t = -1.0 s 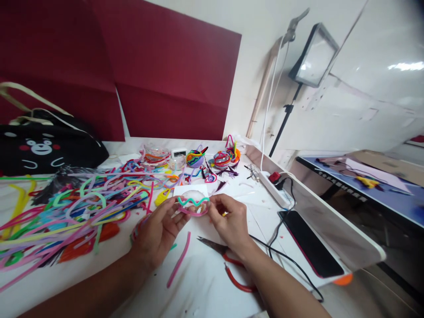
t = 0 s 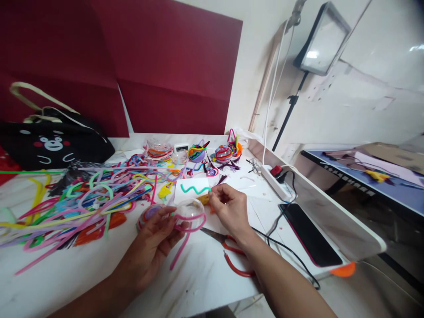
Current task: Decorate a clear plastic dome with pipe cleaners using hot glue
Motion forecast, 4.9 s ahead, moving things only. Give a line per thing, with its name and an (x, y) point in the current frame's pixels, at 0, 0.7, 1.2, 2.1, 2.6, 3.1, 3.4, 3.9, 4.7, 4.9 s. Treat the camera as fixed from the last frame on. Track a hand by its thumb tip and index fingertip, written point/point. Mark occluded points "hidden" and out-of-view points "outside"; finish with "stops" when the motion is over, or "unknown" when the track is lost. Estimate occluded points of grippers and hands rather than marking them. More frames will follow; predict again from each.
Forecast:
clear plastic dome with pink trim: (189, 216) (178, 255) stops
green zigzag pipe cleaner: (195, 189) (190, 196) (193, 202) (193, 199) (193, 199) (194, 200) (193, 202) (194, 198) (197, 204) (198, 204)
left hand: (177, 222)/(173, 210) (171, 263)/(167, 242) (188, 214)/(191, 201) (190, 204)/(188, 210) (192, 204)/(188, 212) (193, 204)/(188, 213) (194, 205)/(190, 215) (187, 195)/(182, 214) (189, 198)/(186, 209) (189, 199)/(188, 207)
right hand: (210, 194)/(209, 196) (206, 199)/(205, 202) (204, 204)/(203, 208) (211, 198)/(203, 196) (206, 199)/(203, 199) (208, 196)/(204, 194) (197, 201)/(196, 204) (206, 191)/(206, 202) (218, 182)/(221, 190) (217, 182)/(221, 191)

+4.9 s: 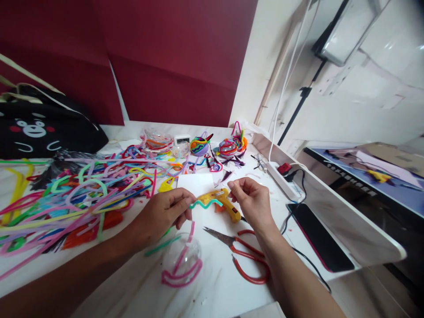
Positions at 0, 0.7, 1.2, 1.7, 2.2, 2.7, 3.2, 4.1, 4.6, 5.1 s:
green zigzag pipe cleaner: (206, 205) (206, 207) (205, 210) (196, 210) (202, 206) (204, 202) (206, 202) (210, 197) (206, 200) (204, 203)
left hand: (196, 199)/(195, 207) (195, 202)/(195, 209) (193, 205)/(196, 210) (190, 203)/(195, 209) (194, 201)/(191, 217) (191, 196)/(187, 215) (192, 197)/(188, 216) (196, 200)/(196, 215) (198, 205)/(196, 213) (199, 212)/(203, 204)
right hand: (228, 181)/(231, 190) (228, 179)/(234, 192) (231, 182)/(233, 174) (200, 218)/(198, 213) (204, 210)/(203, 211) (205, 211)/(206, 202) (207, 205)/(207, 206) (209, 195)/(211, 204) (205, 198)/(210, 211) (206, 200)/(209, 210)

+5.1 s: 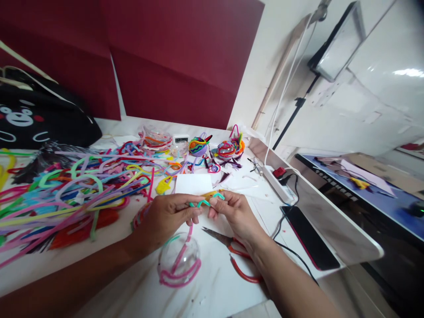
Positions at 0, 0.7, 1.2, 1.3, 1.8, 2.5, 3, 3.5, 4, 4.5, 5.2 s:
clear plastic dome with pink trim: (179, 261) (179, 261) (179, 261) (179, 261) (187, 258) (190, 252) (189, 254) (189, 251) (191, 249) (191, 247) (189, 243)
green zigzag pipe cleaner: (207, 202) (203, 201) (189, 262) (187, 283) (185, 279) (191, 274) (186, 278) (187, 276) (192, 272) (190, 270) (190, 265)
left hand: (202, 211)/(205, 204) (201, 207)/(202, 202) (173, 248)/(180, 230) (171, 282)/(181, 250) (177, 274)/(190, 251) (176, 275)/(195, 243) (173, 283)/(194, 245) (173, 272)/(194, 246) (176, 270)/(193, 243) (178, 270)/(193, 242) (179, 271)/(191, 239)
right hand: (209, 199)/(211, 209) (209, 198)/(212, 200) (206, 256)/(208, 255) (204, 275)/(203, 275) (202, 271)/(199, 273) (205, 271)/(200, 276) (204, 271)/(201, 270) (203, 271)/(200, 271) (210, 264)/(206, 265) (209, 261)/(206, 263) (213, 250)/(206, 241)

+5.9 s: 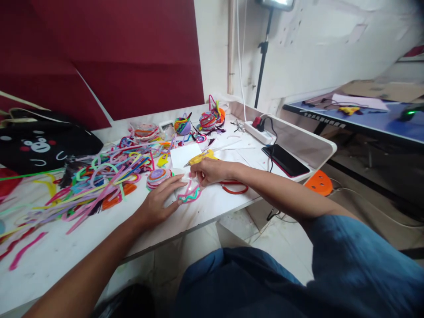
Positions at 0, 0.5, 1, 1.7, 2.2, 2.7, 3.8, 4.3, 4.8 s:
green zigzag pipe cleaner: (189, 198) (190, 197) (190, 197) (190, 199) (192, 198) (193, 193) (196, 191) (190, 196) (189, 196)
left hand: (182, 200)/(186, 185) (181, 200)/(186, 189) (181, 200)/(185, 192) (175, 202)/(188, 196) (174, 202)/(190, 197) (180, 202)/(196, 197) unknown
right hand: (203, 186)/(195, 180) (202, 186)/(194, 180) (202, 187)/(194, 182) (199, 190)/(191, 183) (200, 189)/(190, 181) (201, 187)/(192, 179) (200, 191)/(199, 184) (189, 202)/(182, 182) (188, 201)/(178, 179)

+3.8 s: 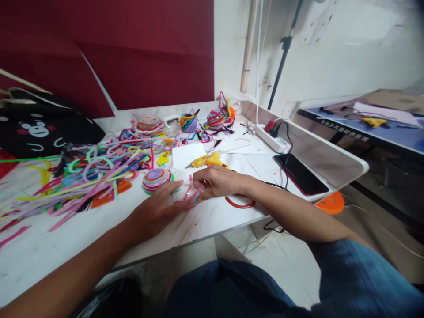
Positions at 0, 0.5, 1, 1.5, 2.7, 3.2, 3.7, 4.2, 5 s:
clear plastic dome with pink trim: (187, 193) (185, 197) (180, 198) (177, 188) (183, 148) (182, 153) (181, 151) (179, 148) (168, 140)
green zigzag pipe cleaner: (195, 200) (188, 205) (187, 204) (185, 196) (194, 155) (194, 160) (192, 159) (190, 156) (180, 147)
yellow hot glue gun: (209, 160) (209, 160) (209, 160) (209, 160) (209, 160) (209, 160) (209, 160) (209, 160) (219, 146)
right hand: (200, 200)/(200, 192) (187, 212)/(181, 188) (186, 210)/(178, 184) (183, 198)/(175, 169) (225, 165)/(223, 164) (233, 190)/(227, 187) (239, 195)/(227, 185) (224, 172)/(224, 166) (230, 149)/(231, 153)

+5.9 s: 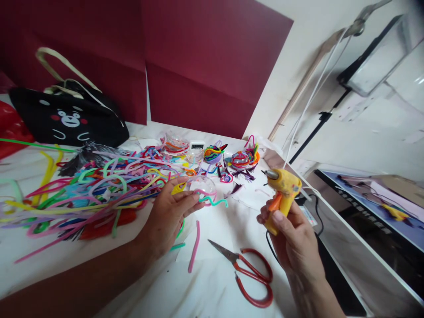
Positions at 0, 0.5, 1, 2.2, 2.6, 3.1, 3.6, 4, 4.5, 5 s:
yellow hot glue gun: (284, 188) (256, 212) (252, 219) (250, 221) (249, 225) (249, 226) (248, 227) stops
left hand: (202, 195)/(189, 179) (205, 197)/(191, 179) (207, 199)/(193, 180) (208, 201)/(195, 183) (210, 202)/(196, 183) stops
right hand: (274, 211)/(273, 202) (242, 230)/(244, 224) (242, 236)/(243, 220) (241, 239)/(242, 220) (243, 241)/(247, 219) (245, 241)/(244, 224) unknown

